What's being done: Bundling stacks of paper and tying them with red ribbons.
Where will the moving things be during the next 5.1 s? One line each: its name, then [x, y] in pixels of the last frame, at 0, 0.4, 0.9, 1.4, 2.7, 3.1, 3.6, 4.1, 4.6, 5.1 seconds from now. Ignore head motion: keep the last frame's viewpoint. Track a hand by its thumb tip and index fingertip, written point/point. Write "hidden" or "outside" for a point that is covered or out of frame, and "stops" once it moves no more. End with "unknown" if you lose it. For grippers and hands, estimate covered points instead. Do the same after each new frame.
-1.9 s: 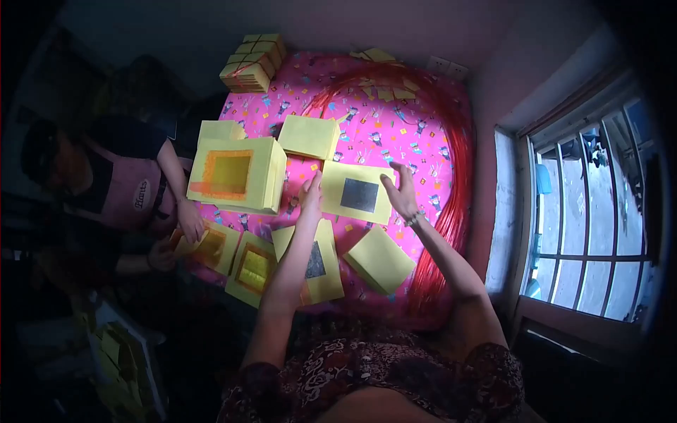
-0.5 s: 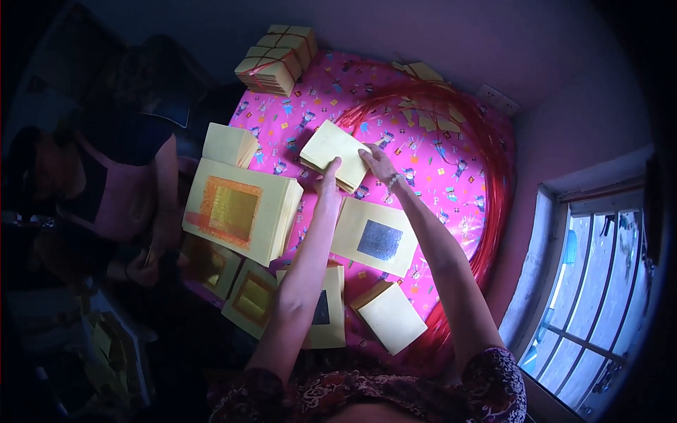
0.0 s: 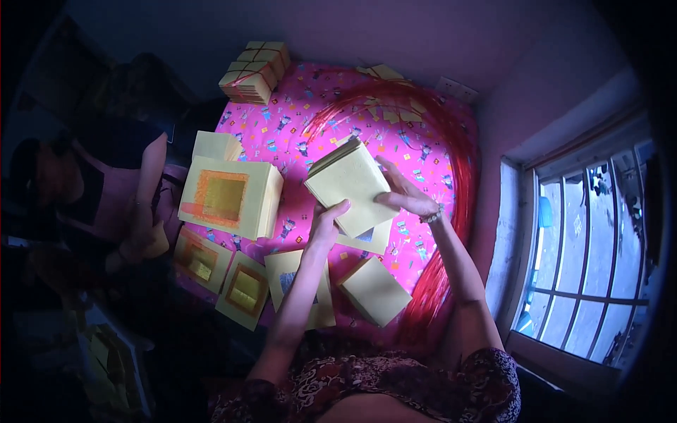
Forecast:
thick stack of folded yellow paper: [350, 188] [361, 270] [377, 317] [402, 295] [378, 287] [376, 294] [379, 295] [379, 294] [383, 297] [387, 301]
left hand: [348, 203]/[341, 184] [354, 279]/[347, 254] [375, 324]/[361, 294] [381, 310]/[371, 286] [373, 286]/[357, 277] [369, 294]/[367, 277] [370, 292]/[369, 280] [367, 292]/[370, 284] [363, 290]/[368, 285] [362, 286]/[359, 274]
right hand: [380, 199]/[378, 159] [387, 294]/[403, 249] [392, 333]/[411, 289] [418, 275]/[407, 271] [389, 275]/[387, 257] [385, 275]/[378, 273] [389, 283]/[379, 283] [384, 287]/[372, 276] [376, 285]/[367, 274] [374, 277]/[357, 273]

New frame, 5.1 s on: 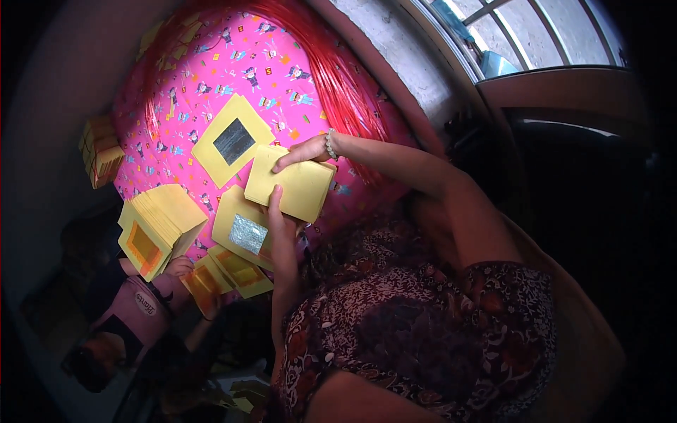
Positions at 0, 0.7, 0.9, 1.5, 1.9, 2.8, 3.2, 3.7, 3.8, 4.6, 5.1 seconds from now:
single red ribbon: hidden hidden hidden hidden hidden hidden [325, 49] [315, 50] [291, 69] [232, 165] [273, 165]
left hand: [276, 187]/[277, 176] [233, 150]/[250, 152] [231, 245]/[248, 241] [238, 263]/[254, 258] [252, 160]/[266, 165] [240, 150]/[242, 146] [229, 149]/[227, 140] [260, 104]/[263, 95] [254, 100]/[264, 92] [178, 188]/[184, 176] [239, 219]/[244, 198]
right hand: [273, 171]/[273, 177] [339, 169]/[315, 174] [335, 170]/[309, 170] [338, 165]/[310, 168] [341, 163]/[309, 167] [314, 57]/[318, 55] [320, 49]/[325, 48] [314, 38]/[322, 36] [297, 66]/[301, 62] [241, 169]/[240, 178] [284, 120]/[288, 127]

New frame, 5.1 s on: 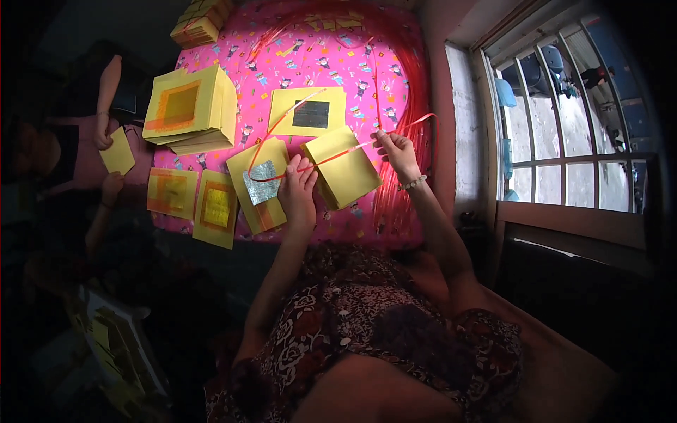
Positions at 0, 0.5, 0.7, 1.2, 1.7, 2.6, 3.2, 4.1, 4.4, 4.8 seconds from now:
thick stack of folded yellow paper: [342, 167] [342, 167] [342, 167] [335, 177] [341, 179] [343, 177] [332, 142] [333, 146] [340, 152] [348, 152]
single red ribbon: [344, 152] [339, 172] [338, 176] [337, 183] [345, 186] [349, 188] [301, 135] [309, 164] [348, 151] [349, 152]
left hand: [287, 165]/[297, 156] [293, 184]/[301, 180] [304, 188]/[312, 186] [306, 184]/[316, 183] [305, 190]/[318, 190] [311, 183]/[322, 177] [305, 143]/[315, 149] [342, 169]/[341, 161] [344, 152]/[347, 149] [345, 153]/[350, 152]
right hand: [378, 132]/[371, 139] [369, 147]/[367, 157] [363, 156]/[364, 164] [352, 164]/[352, 168] [355, 165]/[354, 171] [358, 162]/[356, 165] [359, 133]/[356, 136] [332, 166]/[327, 158] [357, 163]/[358, 157] [360, 153]/[361, 149]

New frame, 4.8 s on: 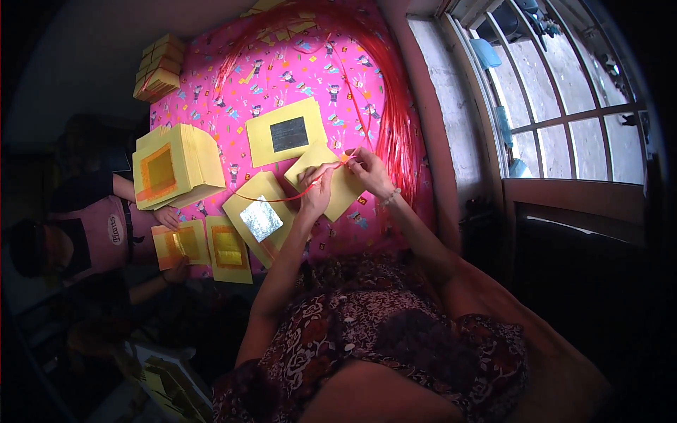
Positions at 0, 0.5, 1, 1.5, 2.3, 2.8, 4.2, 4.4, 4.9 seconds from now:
thick stack of folded yellow paper: [326, 180] [326, 181] [327, 186] [327, 186] [327, 186] [330, 181] [333, 196] stops
single red ribbon: [336, 165] [334, 166] [327, 176] [324, 173] [312, 183] [321, 187] [333, 183] [330, 194] [331, 198]
left hand: [331, 169]/[336, 165] [329, 168]/[335, 164] [307, 158]/[313, 152] [298, 150]/[305, 146] [276, 151]/[283, 152] [302, 155]/[306, 159] [299, 180]/[305, 176] [301, 187]/[305, 180] [300, 187]/[304, 186]
right hand: [348, 162]/[348, 156] [345, 159]/[341, 158] [354, 203]/[347, 207] [352, 202]/[350, 206] [344, 206]/[343, 210] [348, 204]/[345, 209] [370, 182]/[369, 176] [370, 187]/[369, 180] [358, 200]/[355, 195]

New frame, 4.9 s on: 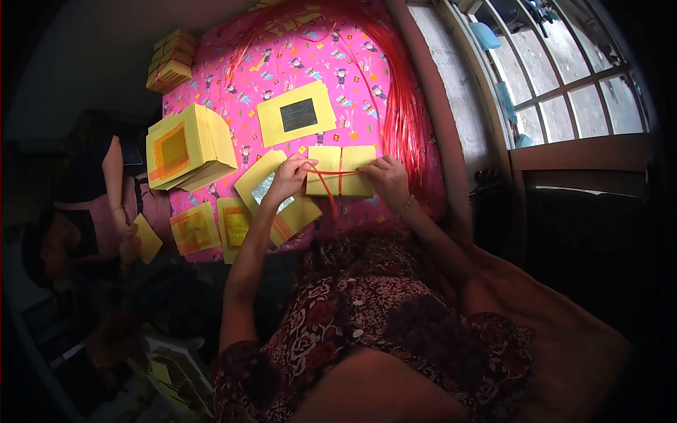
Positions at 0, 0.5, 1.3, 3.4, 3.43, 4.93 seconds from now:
single red ribbon: [341, 173] [356, 162] [359, 162] [356, 170] [356, 170] [350, 167]
left hand: [310, 164]/[314, 163] [354, 165]/[350, 167] [362, 161]/[358, 166] [349, 163]/[346, 164] [349, 163]/[345, 164] [359, 167]/[360, 172]
right hand: [367, 174]/[364, 169] [366, 174]/[363, 169] [369, 173]/[377, 165] [390, 179]/[391, 182] [391, 180]/[391, 184] [377, 178]/[376, 184]

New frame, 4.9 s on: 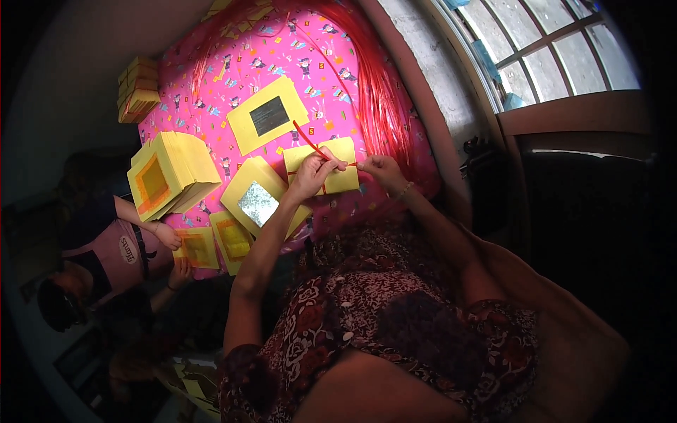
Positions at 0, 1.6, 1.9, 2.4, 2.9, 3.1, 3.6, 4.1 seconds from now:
thick stack of folded yellow paper: [322, 166] [322, 166] [322, 166] [322, 166] [322, 166] [322, 166] [325, 169] [280, 65]
single red ribbon: [328, 160] [318, 167] [320, 166] [327, 167] [337, 167] [336, 166] [327, 168] [285, 60]
left hand: [336, 159]/[338, 165] [343, 173]/[346, 170] [345, 167]/[347, 161] [343, 164]/[344, 160] [332, 167]/[333, 165] [330, 166]/[331, 161] [296, 171]/[295, 162] [250, 75]/[255, 77]
right hand: [359, 165]/[361, 171] [353, 167]/[353, 162] [353, 167]/[355, 163] [354, 165]/[358, 161] [365, 165]/[369, 164] [365, 163]/[368, 163] [353, 171]/[350, 170] [309, 53]/[313, 57]

